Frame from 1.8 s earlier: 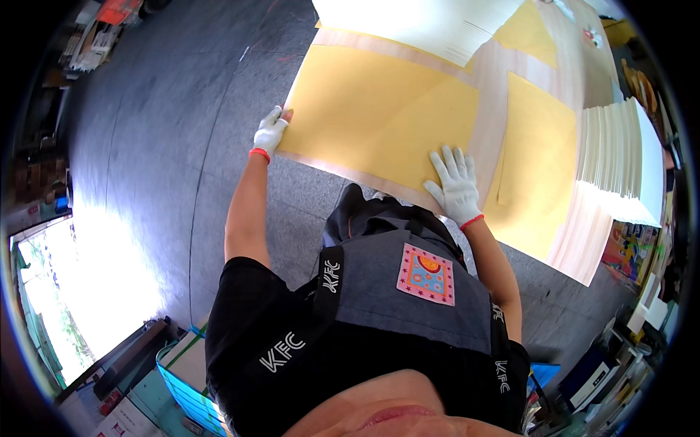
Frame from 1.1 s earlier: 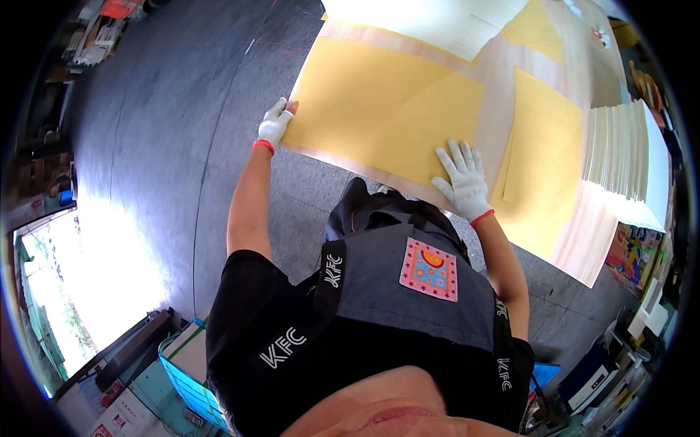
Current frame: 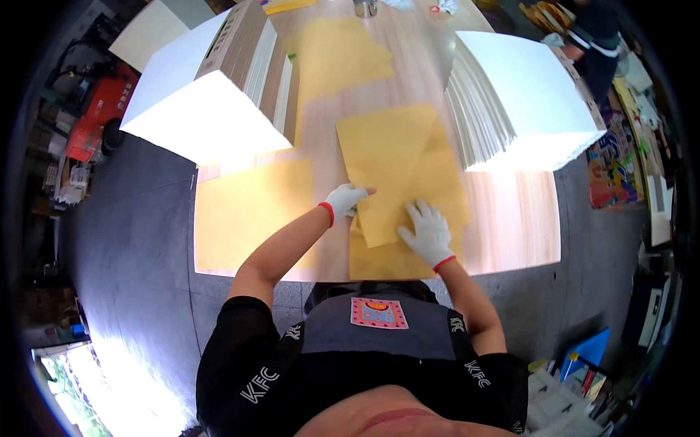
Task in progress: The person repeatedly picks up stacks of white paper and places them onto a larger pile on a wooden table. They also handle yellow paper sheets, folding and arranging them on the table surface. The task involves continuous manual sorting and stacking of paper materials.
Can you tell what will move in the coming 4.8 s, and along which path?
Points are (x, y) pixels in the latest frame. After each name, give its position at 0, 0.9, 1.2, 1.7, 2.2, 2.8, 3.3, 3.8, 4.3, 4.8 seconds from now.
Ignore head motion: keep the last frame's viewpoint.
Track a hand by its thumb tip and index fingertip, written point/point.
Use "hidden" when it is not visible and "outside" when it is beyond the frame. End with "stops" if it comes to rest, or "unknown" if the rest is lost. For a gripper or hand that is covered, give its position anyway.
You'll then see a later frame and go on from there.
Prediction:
bunch of yellow paper sheets: (400, 181) (363, 75) (386, 56) stops
stack of white sketch pads: (527, 87) (527, 87) (527, 87) (536, 99) (538, 97) (544, 133) (495, 209) (482, 245) (473, 255) (478, 253)
single white sketch pad: hidden hidden hidden hidden hidden (528, 113) (528, 113) (528, 113) (528, 113) (496, 103)
left hand: (368, 192)/(363, 195) (309, 66)/(287, 58) (388, 61)/(372, 51) (472, 70)/(473, 75) (457, 77)/(456, 71) (434, 74)/(433, 86) (352, 205)/(355, 193) (350, 231)/(363, 233) (324, 208)/(363, 208) (436, 83)/(424, 87)
right hand: (404, 230)/(412, 205) (462, 224)/(456, 217) (598, 127)/(602, 123) (575, 95)/(576, 106) (575, 94)/(575, 106) (590, 160)/(563, 151) (531, 242)/(539, 198) (525, 256)/(521, 219) (557, 205)/(536, 194) (572, 114)/(575, 118)

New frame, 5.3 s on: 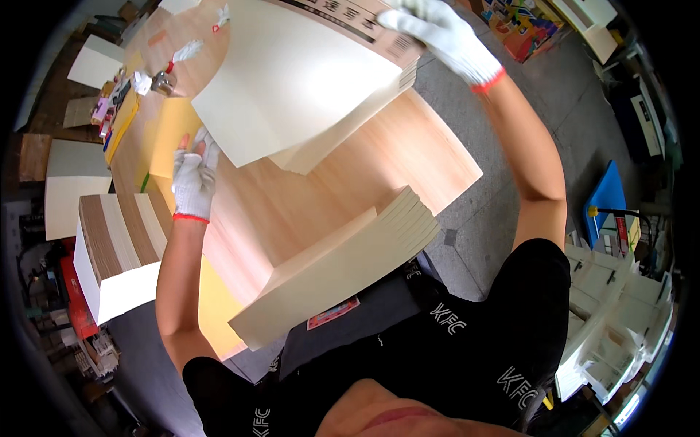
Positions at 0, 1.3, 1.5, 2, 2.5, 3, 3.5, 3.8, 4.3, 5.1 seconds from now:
stack of white sketch pads: (337, 270) (345, 275) (347, 272) (356, 268) (367, 264) stops
single white sketch pad: (301, 76) (327, 248) (329, 247) (333, 245) stops
right hand: (387, 23)/(378, 16) (399, 173)/(380, 173) (404, 171)/(373, 176) (465, 179)/(424, 187) (460, 218)/(439, 223) (459, 210)/(434, 211) (453, 209)/(433, 212) (462, 208)/(438, 211) (476, 222)/(443, 225) (457, 210)/(430, 205)

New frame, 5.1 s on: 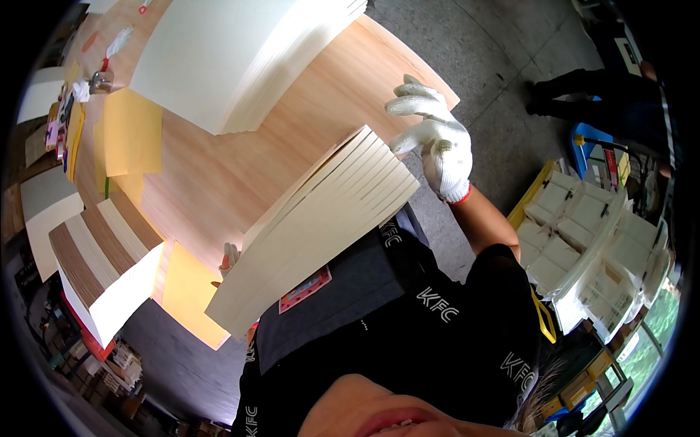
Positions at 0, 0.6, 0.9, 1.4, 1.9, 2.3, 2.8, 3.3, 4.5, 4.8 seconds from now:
stack of white sketch pads: (315, 233) (316, 228) (316, 226) (301, 203) (202, 301) (194, 301) (208, 283) (206, 279) (186, 317) (186, 317)
single white sketch pad: (293, 204) (296, 205) (296, 205) (278, 188) (200, 302) (193, 302) (207, 283) (205, 279) (185, 319) (185, 319)
right hand: (432, 146)/(398, 143) (402, 146)/(377, 97) (376, 160)/(353, 120) (399, 161)/(377, 129) (211, 258)/(214, 246) (194, 269)/(200, 258) (208, 259)/(219, 245) (201, 275)/(219, 255) (189, 244)/(177, 189) outside

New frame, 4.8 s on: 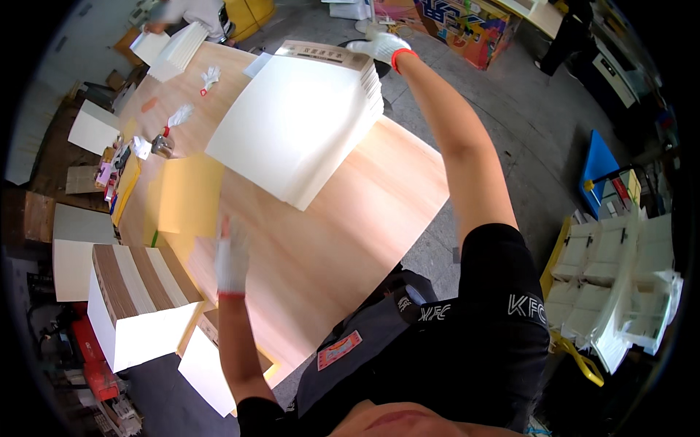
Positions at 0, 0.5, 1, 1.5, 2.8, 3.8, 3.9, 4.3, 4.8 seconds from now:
stack of white sketch pads: (291, 120) (287, 119) (304, 180) (319, 279) (291, 346) (347, 295) (320, 328) (316, 332) (353, 286)
left hand: (225, 229)/(227, 218) (248, 167)/(249, 163) (245, 231)/(248, 227) (242, 310)/(232, 297) (327, 407)/(306, 403) (247, 392)/(239, 363) (252, 376)/(250, 344) (235, 386)/(248, 349) (230, 421)/(228, 363)
right hand: (345, 51)/(365, 36) (333, 59)/(348, 62) (364, 131)/(357, 138) (389, 261)/(380, 259) (299, 270)/(278, 259) (377, 171)/(343, 193) (371, 180)/(342, 198) (374, 182)/(351, 193) (364, 188)/(345, 196)

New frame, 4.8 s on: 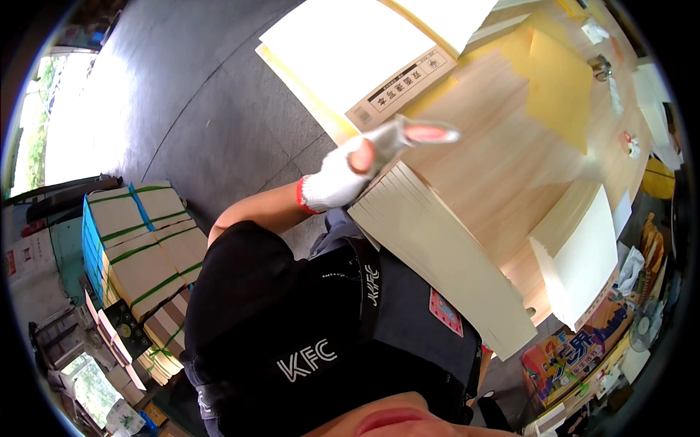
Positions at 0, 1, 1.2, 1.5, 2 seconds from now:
left hand: (357, 145)/(445, 138) (340, 241)/(365, 201) (340, 243)/(370, 200) (346, 239)/(377, 188) (334, 213)/(376, 178)
right hand: (529, 318)/(526, 287) (527, 309)/(526, 283) (525, 308)/(524, 283) (522, 307)/(522, 283) (519, 305)/(521, 282)

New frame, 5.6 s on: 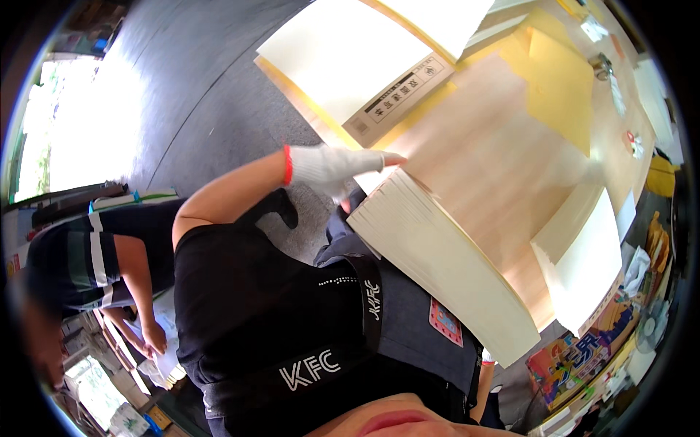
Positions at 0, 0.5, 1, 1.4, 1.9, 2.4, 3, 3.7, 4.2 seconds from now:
stack of white sketch pads: (445, 262) (454, 256) (369, 97) (370, 50) (372, 59) (363, 56) stops
left hand: (352, 188)/(400, 158) (389, 203)/(400, 168) (305, 32)/(334, 44) outside/(328, 6) outside/(330, 5) (309, 5)/(323, 11) stops

